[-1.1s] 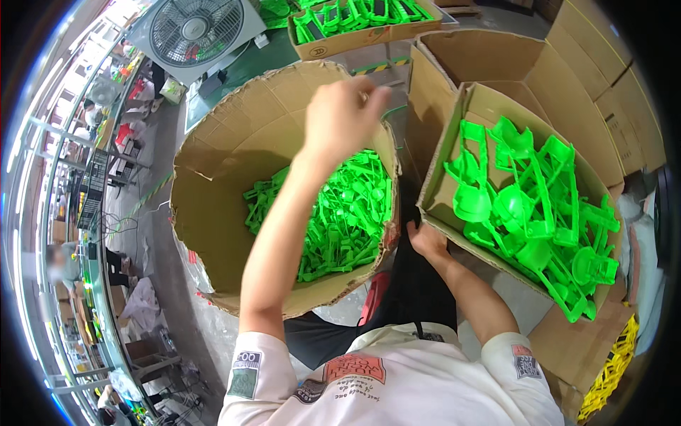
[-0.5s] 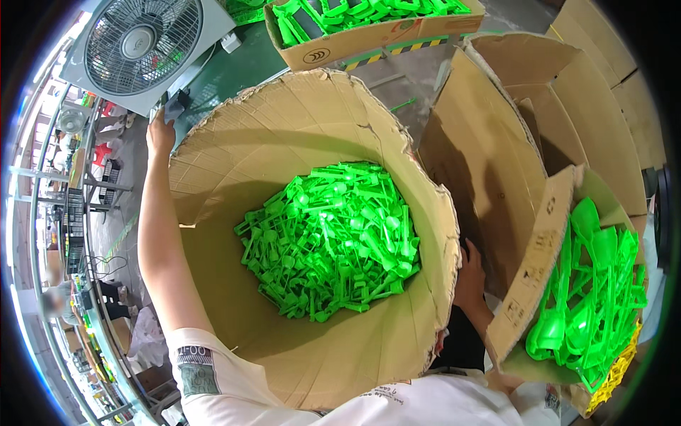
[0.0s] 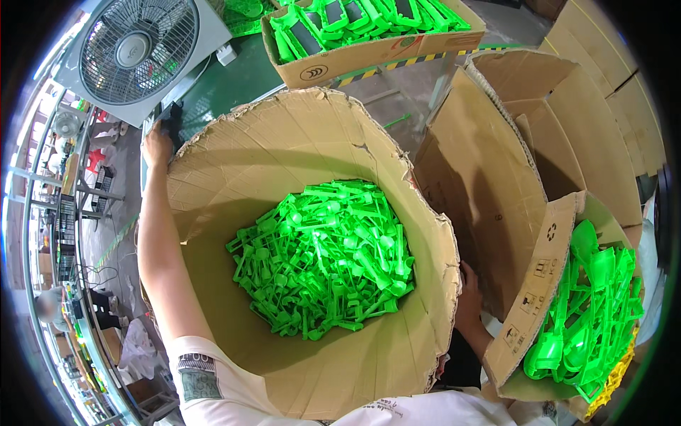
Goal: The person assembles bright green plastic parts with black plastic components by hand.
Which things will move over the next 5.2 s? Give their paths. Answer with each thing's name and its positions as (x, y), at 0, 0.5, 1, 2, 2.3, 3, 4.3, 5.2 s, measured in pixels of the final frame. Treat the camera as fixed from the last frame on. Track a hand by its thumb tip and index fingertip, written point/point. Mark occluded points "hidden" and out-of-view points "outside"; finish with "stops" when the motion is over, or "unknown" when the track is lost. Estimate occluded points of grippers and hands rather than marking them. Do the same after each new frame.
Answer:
stack of black plastic plates: (171, 121) (167, 120) (173, 244) (417, 417) (410, 416) (409, 412) hidden outside
single black plastic plate: hidden hidden hidden hidden (427, 417) (439, 402) (450, 392) outside
green plastic frame part: hidden hidden hidden hidden hidden hidden (561, 319) (401, 424)
left hand: (165, 132)/(160, 119) (165, 135)/(159, 128) (162, 247)/(182, 239) (424, 423)/(417, 405) (427, 419)/(423, 406) (426, 410)/(423, 402) (537, 334)/(536, 325) outside
right hand: (443, 295)/(452, 267) (443, 291)/(451, 264) (441, 296)/(447, 271) (424, 413)/(428, 411) (426, 412)/(428, 410) (437, 396)/(433, 395) (450, 396)/(451, 387) outside

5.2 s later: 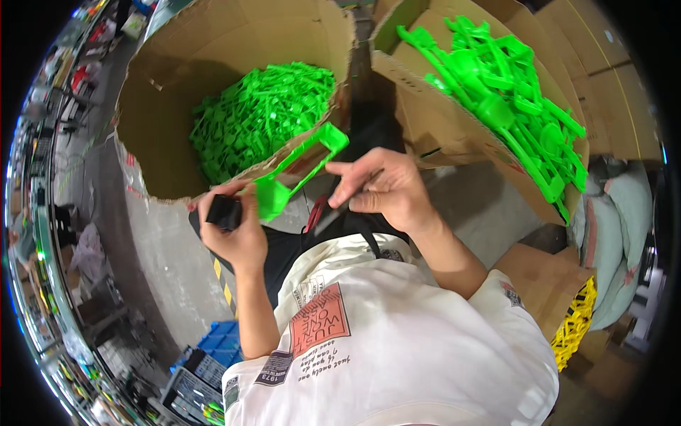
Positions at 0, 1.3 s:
single black plastic plate: (345, 204) (274, 170)
green plastic frame part: (299, 169) (265, 167)
right hand: (347, 206)/(347, 179) (274, 168)/(272, 147)

